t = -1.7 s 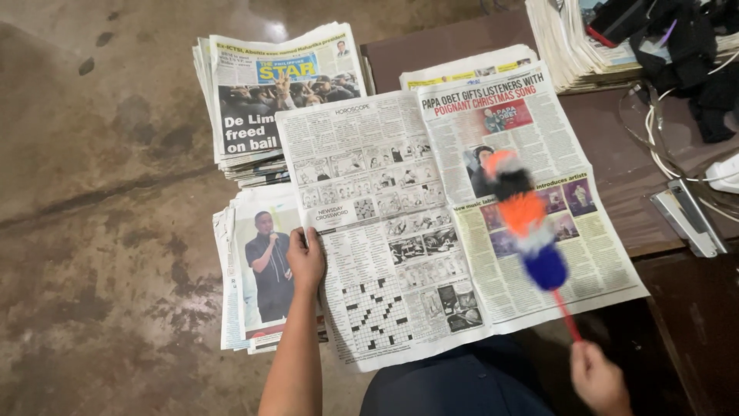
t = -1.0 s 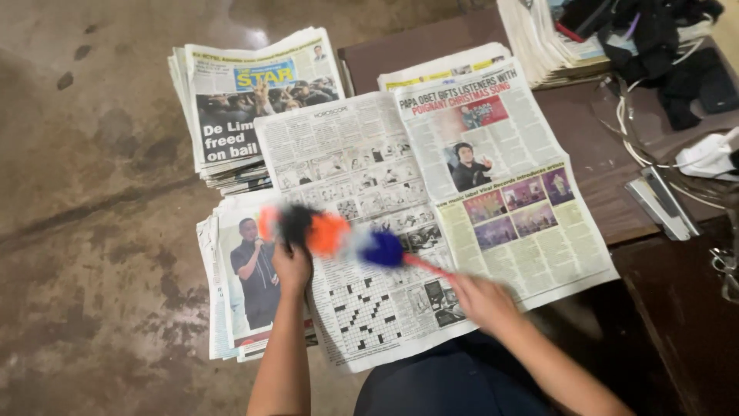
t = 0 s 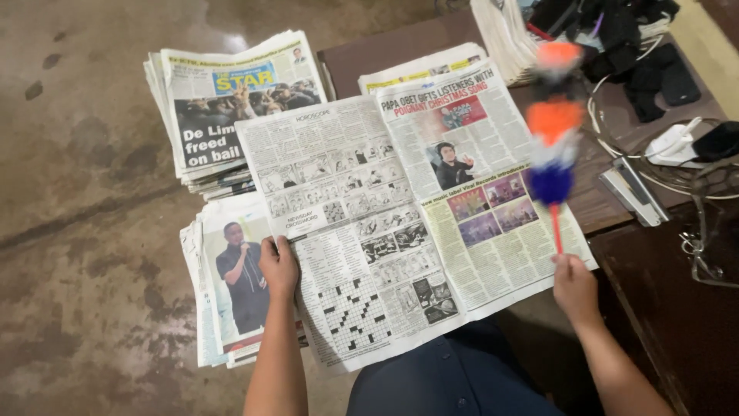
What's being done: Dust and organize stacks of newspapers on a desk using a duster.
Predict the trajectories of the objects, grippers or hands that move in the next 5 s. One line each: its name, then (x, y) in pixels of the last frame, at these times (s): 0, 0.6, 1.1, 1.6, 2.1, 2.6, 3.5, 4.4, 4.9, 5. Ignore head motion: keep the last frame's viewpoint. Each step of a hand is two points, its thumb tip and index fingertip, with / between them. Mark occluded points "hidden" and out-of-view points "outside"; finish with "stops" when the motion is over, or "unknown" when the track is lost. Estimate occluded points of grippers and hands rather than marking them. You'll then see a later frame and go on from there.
multicolored feather duster: (554, 150) (605, 147) (605, 147) (605, 147) (605, 147) (605, 147) (600, 153) (500, 123) (466, 174) (476, 260)
Star newspaper with 'China blasts' headline: (418, 208) (417, 208) (420, 207) (415, 211) (353, 226) (404, 227) (439, 195) (445, 213) (473, 222) (485, 231)
left hand: (280, 239)/(281, 242) (280, 238)/(281, 241) (281, 237)/(283, 241) (281, 239)/(283, 242) (279, 236)/(282, 237) (315, 219)/(314, 212) (462, 303)/(457, 308) (463, 310)/(459, 313) (435, 302)/(439, 312) (445, 296)/(451, 314)
right hand: (567, 261)/(562, 258) (610, 239)/(619, 231) (583, 255)/(590, 256) (535, 227)/(542, 218) (423, 278)/(422, 268) (487, 279)/(486, 279) (636, 208)/(651, 200) (550, 179)/(537, 175) (529, 204)/(517, 200) (534, 234)/(518, 233)

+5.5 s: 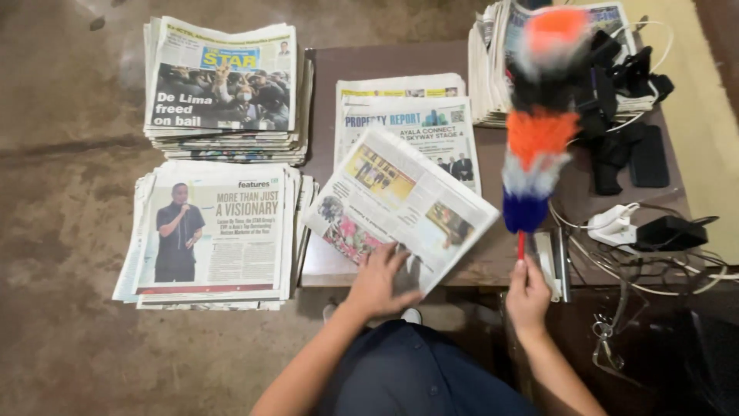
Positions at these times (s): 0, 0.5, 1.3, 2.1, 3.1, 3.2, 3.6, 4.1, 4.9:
multicolored feather duster: (535, 162) (531, 171) (492, 196) (539, 191) (482, 197) (513, 197) (521, 199) (536, 195) (477, 194)
Star newspaper with 'China blasts' headline: (398, 208) (371, 210) (236, 73) (250, 86) stops
Property Report newspaper section: (421, 136) (421, 136) (421, 136) (423, 170) (418, 187) (422, 183) (421, 189) (260, 215) (256, 221)
left hand: (417, 296)/(409, 257) (368, 265)/(374, 241) (206, 122)/(190, 131) (378, 227)/(391, 223) (366, 198)/(354, 205) (366, 198)/(356, 208) (363, 198)/(357, 200) (204, 238)/(197, 246) (211, 250)/(204, 261)
right hand: (514, 265)/(514, 254) (521, 269)/(512, 276) (497, 311)/(502, 305) (520, 300)/(527, 284) (485, 301)/(492, 290) (497, 300)/(505, 289) (504, 298)/(511, 288) (516, 294)/(522, 284) (515, 276)/(520, 272)

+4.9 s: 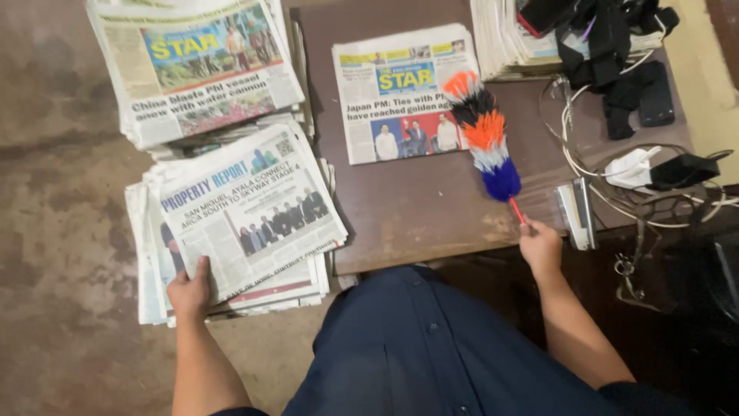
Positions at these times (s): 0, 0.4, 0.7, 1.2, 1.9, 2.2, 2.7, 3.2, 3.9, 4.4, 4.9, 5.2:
multicolored feather duster: (490, 153) (498, 147) (499, 149) (498, 148) (524, 135) (423, 181) (554, 216) (530, 207) (572, 176) (565, 156) stops
Property Report newspaper section: (248, 217) (265, 207) (266, 208) (264, 208) (260, 219) (248, 227) stops
Star newspaper with 'Japan PM' headline: (406, 95) (406, 95) (406, 95) (406, 95) (406, 95) (406, 95) (428, 96) (425, 94) (428, 97) (427, 115) (447, 135) (454, 140)
left hand: (205, 258)/(200, 270) (215, 259)/(203, 274) (219, 258)/(216, 268) (217, 255)/(215, 265) (202, 251)/(172, 256) (289, 195)/(276, 190) (369, 156)/(357, 150) (364, 154)/(363, 150) (364, 158)/(355, 151) (369, 178)/(363, 159) (394, 220)/(393, 197) (397, 189)/(385, 183)
right hand: (524, 226)/(527, 221) (525, 229)/(527, 221) (528, 226)/(529, 218) (526, 225)/(526, 216) (518, 240)/(524, 219) (485, 253)/(483, 237) (561, 312)/(561, 296) (545, 306)/(547, 291) (545, 273)/(555, 256) (503, 228)/(517, 211) (398, 177)/(400, 173) (412, 187)/(414, 185)

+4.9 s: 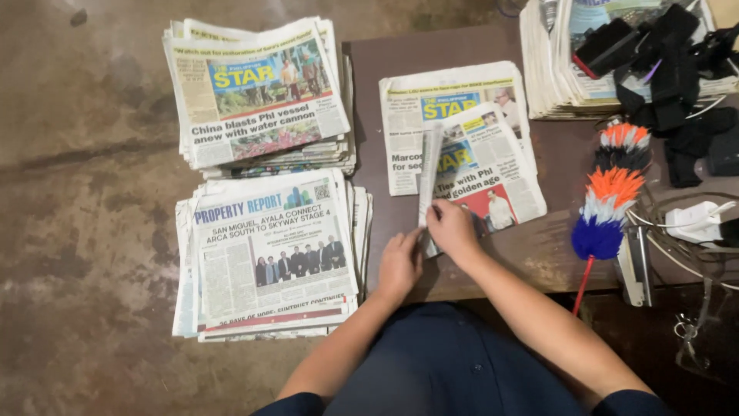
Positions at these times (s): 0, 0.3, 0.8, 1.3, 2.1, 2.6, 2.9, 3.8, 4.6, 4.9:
Star newspaper with 'Japan PM' headline: (483, 176) (489, 180) (478, 183) (470, 204) (462, 217) (456, 242) (458, 242) (455, 243) (466, 237) (465, 237)
left hand: (420, 255)/(421, 231) (427, 225)/(414, 216) (404, 209)/(396, 203) (396, 195)/(378, 171) (392, 210)/(397, 194) (385, 238)/(405, 223) (388, 197)/(378, 186) (395, 195)/(392, 191) (428, 233)/(438, 218) (437, 235)/(440, 224)
right hand: (428, 211)/(430, 207) (441, 222)/(444, 219) (449, 223)/(454, 216) (431, 250)/(433, 244) (493, 241)/(494, 236) (540, 249)/(541, 237) (547, 288)/(539, 277) (541, 279)/(539, 269) (446, 240)/(446, 230) (451, 235)/(453, 222)

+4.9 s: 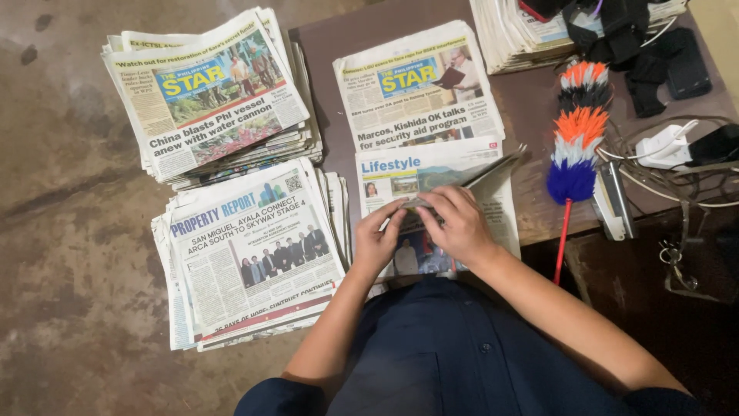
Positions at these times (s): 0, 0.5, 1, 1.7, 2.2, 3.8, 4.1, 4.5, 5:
Star newspaper with 'Japan PM' headline: (436, 208) (438, 207) (440, 209) (440, 211) (431, 208) (511, 257) (533, 238) (501, 89) (428, 165)
left hand: (406, 212)/(407, 200) (410, 212)/(411, 202) (373, 180)/(364, 173) (390, 185)/(386, 180) (416, 222)/(419, 215) (427, 251)/(431, 240) (440, 243)/(449, 226) (445, 211)/(452, 200) (379, 263)/(385, 262)
right hand: (419, 209)/(418, 196) (418, 207)/(418, 197) (431, 259)/(429, 259) (439, 243)/(434, 239) (433, 214)/(428, 209) outside/(691, 415) (665, 189)/(687, 123) (222, 182)/(235, 188) (374, 227)/(370, 233)

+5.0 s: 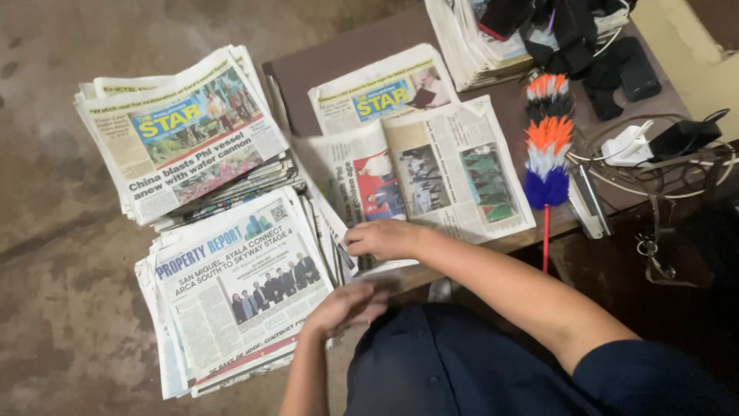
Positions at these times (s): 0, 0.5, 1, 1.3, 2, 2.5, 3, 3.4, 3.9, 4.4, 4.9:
Star newspaper with 'Japan PM' headline: (404, 183) (404, 202) (381, 207) (381, 207) (404, 200) (403, 214) (403, 208) (416, 147) (426, 174) (420, 153) (409, 132)
left hand: (368, 283)/(374, 282) (330, 260)/(337, 274) (310, 274)/(306, 275) (311, 273)/(307, 276) (302, 269)/(303, 267) (305, 275)/(300, 273) (305, 250)/(293, 260) (279, 220)/(277, 219) (317, 201)/(316, 198) (287, 215)/(289, 216) (306, 191)/(310, 202)
right hand: (358, 247)/(355, 253) (346, 306)/(350, 306) (464, 178)/(481, 160) (467, 175)/(494, 161) (507, 165)/(510, 160) (496, 184)/(500, 175) (500, 183)/(503, 179) (559, 145)/(564, 135) (532, 183)/(539, 171) (537, 163)/(551, 166) (537, 79)/(563, 57)

